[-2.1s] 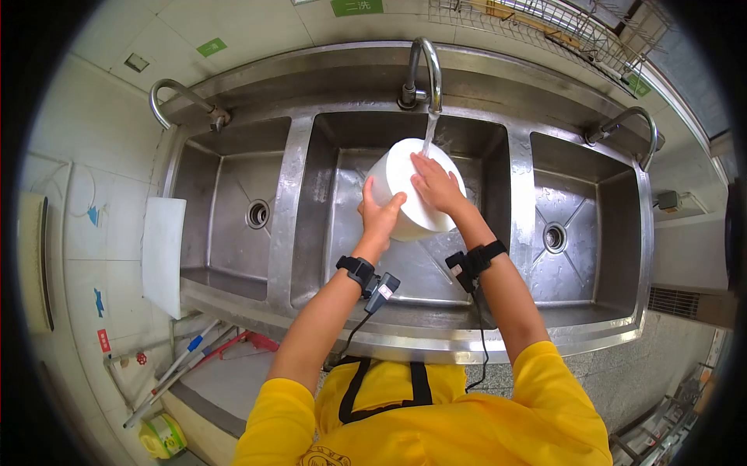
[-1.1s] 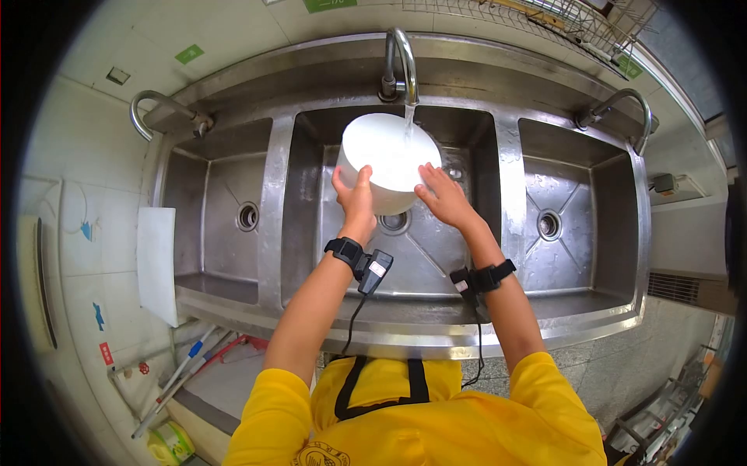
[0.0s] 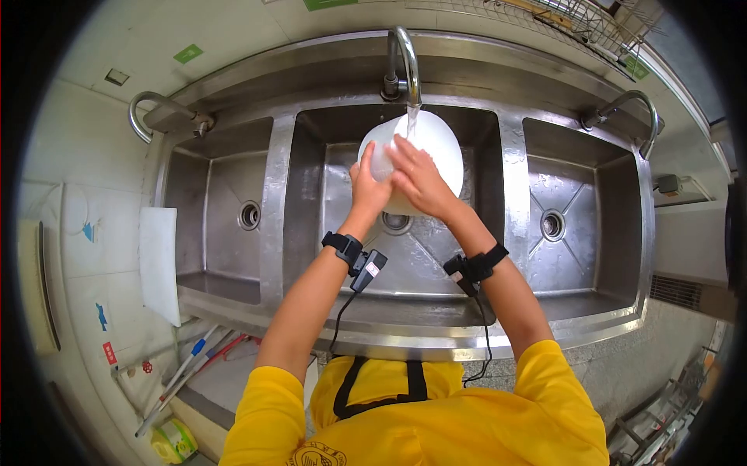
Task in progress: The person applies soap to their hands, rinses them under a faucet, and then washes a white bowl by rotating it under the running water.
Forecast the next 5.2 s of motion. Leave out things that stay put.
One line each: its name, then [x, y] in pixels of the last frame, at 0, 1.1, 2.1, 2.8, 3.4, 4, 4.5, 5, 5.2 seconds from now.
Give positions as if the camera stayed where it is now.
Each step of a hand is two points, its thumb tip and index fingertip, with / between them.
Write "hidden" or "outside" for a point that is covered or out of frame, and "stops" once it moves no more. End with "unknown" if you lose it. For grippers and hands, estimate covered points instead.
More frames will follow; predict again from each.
round white bowl-like block: [412, 161] [405, 172] [399, 173] [398, 174] [386, 179] [378, 183] [378, 182] [379, 182] [386, 181]
left hand: [401, 173]/[371, 142] [389, 211]/[390, 160] [385, 211]/[368, 144] [390, 205]/[372, 148] [382, 214]/[354, 161] [374, 219]/[342, 168] [372, 218]/[339, 169] [377, 222]/[352, 168] [384, 218]/[371, 165]
right hand: [399, 171]/[395, 141] [428, 140]/[426, 140] [434, 143]/[432, 134] [418, 166]/[413, 146] [410, 160]/[413, 146] [414, 162]/[414, 152] [414, 165]/[418, 155] [406, 171]/[413, 150] [398, 172]/[408, 144]

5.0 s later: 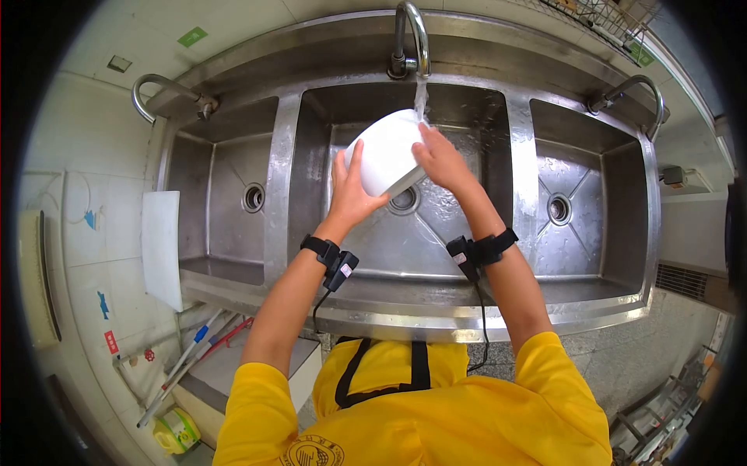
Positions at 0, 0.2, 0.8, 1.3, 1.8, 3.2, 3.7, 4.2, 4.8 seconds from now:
round white bowl-like block: [388, 155] [395, 154] [402, 151] [405, 151] [440, 139] [438, 148] [441, 141] [442, 143] [436, 145]
left hand: [385, 195]/[360, 140] [393, 192]/[380, 137] [396, 184]/[395, 130] [397, 175]/[408, 129] [436, 134]/[430, 111] [427, 130]/[418, 109] [441, 142]/[427, 113] [440, 141]/[427, 114] [413, 123]/[406, 110]
right hand: [415, 145]/[422, 125] [407, 145]/[416, 118] [414, 140]/[425, 110] [427, 178]/[404, 130] [441, 174]/[453, 125] [444, 185]/[451, 132] [447, 179]/[464, 127] [441, 174]/[466, 125] [433, 177]/[461, 127]

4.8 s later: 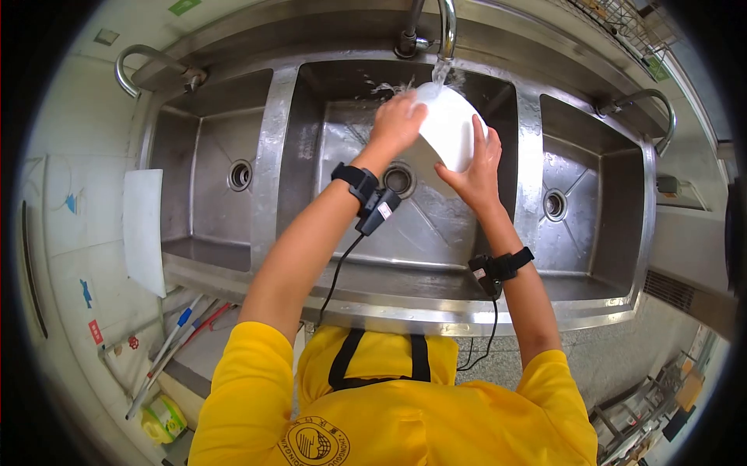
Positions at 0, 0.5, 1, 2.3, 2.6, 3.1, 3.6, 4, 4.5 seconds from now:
round white bowl-like block: [446, 133] [456, 141] [461, 140] [453, 151] [453, 149] [453, 135] [448, 147] [440, 122] [475, 127]
left hand: [422, 107]/[414, 92] [434, 108]/[434, 97] [450, 126]/[447, 103] [429, 114]/[431, 95] [423, 110]/[420, 99] [454, 131]/[442, 97] [434, 99]/[433, 93] [416, 109]/[403, 93] [441, 93]/[442, 90]
right hand: [441, 167]/[477, 117] [454, 169]/[497, 122] [456, 165]/[501, 121] [455, 194]/[489, 141] [457, 196]/[492, 141] [445, 165]/[473, 112] [450, 189]/[480, 135] [436, 163]/[469, 111] [463, 168]/[508, 122]

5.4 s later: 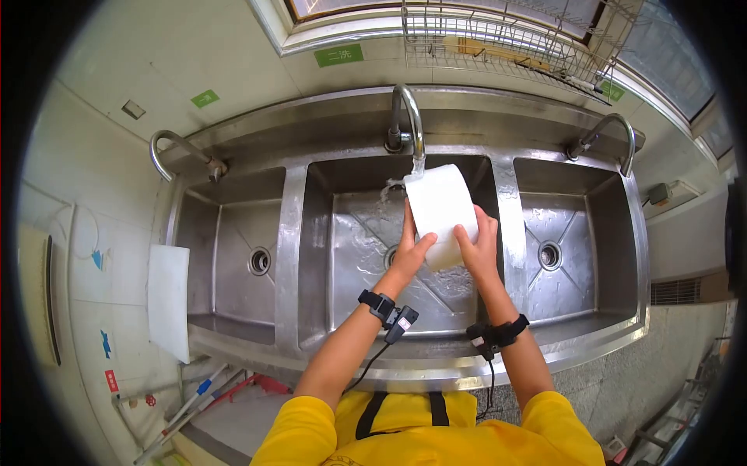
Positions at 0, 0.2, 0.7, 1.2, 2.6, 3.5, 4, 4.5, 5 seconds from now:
round white bowl-like block: [441, 216] [433, 214] [414, 213] [408, 219] [403, 225] [403, 213] [402, 208] [399, 203] [405, 218]
left hand: [431, 234]/[412, 204] [427, 240]/[411, 215] [425, 228]/[367, 207] [406, 238]/[364, 197] [404, 263]/[385, 208] [419, 235]/[398, 190] [412, 239]/[399, 191] [403, 232]/[379, 189] [397, 255]/[367, 204]
right hand: [458, 230]/[473, 208] [448, 241]/[464, 217] [420, 261]/[431, 235] [420, 241]/[425, 214] [418, 195]/[426, 178] [413, 200]/[414, 179] [419, 191]/[420, 177] [410, 210]/[421, 185] [447, 192]/[439, 196]

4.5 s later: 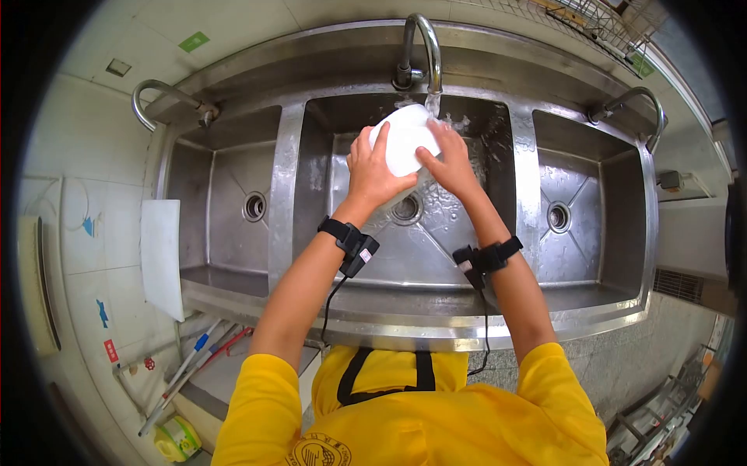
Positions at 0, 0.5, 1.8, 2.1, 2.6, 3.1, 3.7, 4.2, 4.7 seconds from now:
round white bowl-like block: [407, 142] [413, 160] [419, 162] [424, 171] [418, 173] [429, 157] [423, 145] [425, 131] [433, 134]
left hand: [410, 175]/[385, 125] [402, 201]/[371, 141] [418, 194]/[412, 135] [408, 208]/[401, 149] [399, 206]/[377, 148] [409, 187]/[387, 122] [412, 174]/[400, 109] [420, 160]/[403, 98] [429, 164]/[405, 103]
right hand: [420, 151]/[433, 124] [462, 135]/[451, 139] [422, 127]/[428, 108] [444, 128]/[437, 133] [459, 136]/[442, 146] [462, 123]/[454, 126] [451, 113]/[453, 112] [436, 96]/[449, 84] [412, 120]/[414, 96]

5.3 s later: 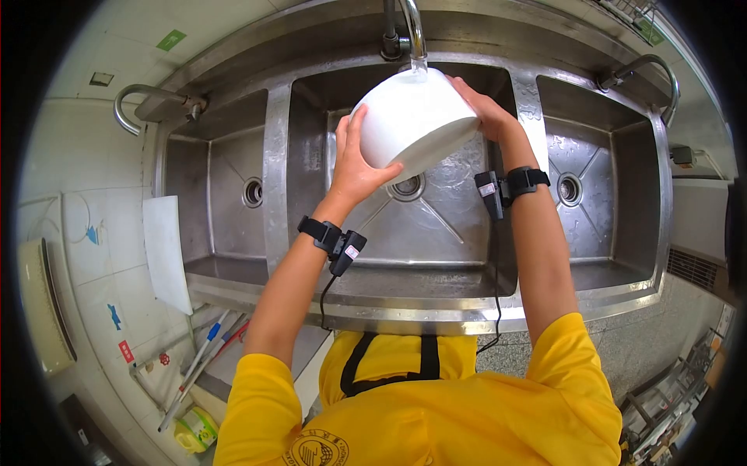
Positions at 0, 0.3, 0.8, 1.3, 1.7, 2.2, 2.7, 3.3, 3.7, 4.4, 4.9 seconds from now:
round white bowl-like block: [414, 123] [417, 130] [418, 119] [419, 116] [426, 110] [416, 105] [405, 121] [399, 121] [404, 119] [427, 129] [436, 120]
left hand: [399, 167]/[363, 108] [400, 167]/[360, 104] [395, 156]/[373, 87] [403, 142]/[384, 74] [419, 132]/[397, 64] [417, 128]/[389, 61] [401, 151]/[377, 92] [404, 157]/[381, 99] [408, 154]/[386, 97] [424, 157]/[386, 101] [408, 126]/[372, 118]
right hand: [453, 76]/[438, 88] [450, 82]/[439, 95] [446, 69]/[450, 66] [436, 69]/[439, 68] [434, 59]/[452, 53] [409, 60]/[428, 38] [399, 103]/[395, 76] [424, 101]/[431, 80] [411, 91]/[409, 69] [418, 106]/[413, 85] [428, 113]/[436, 81]

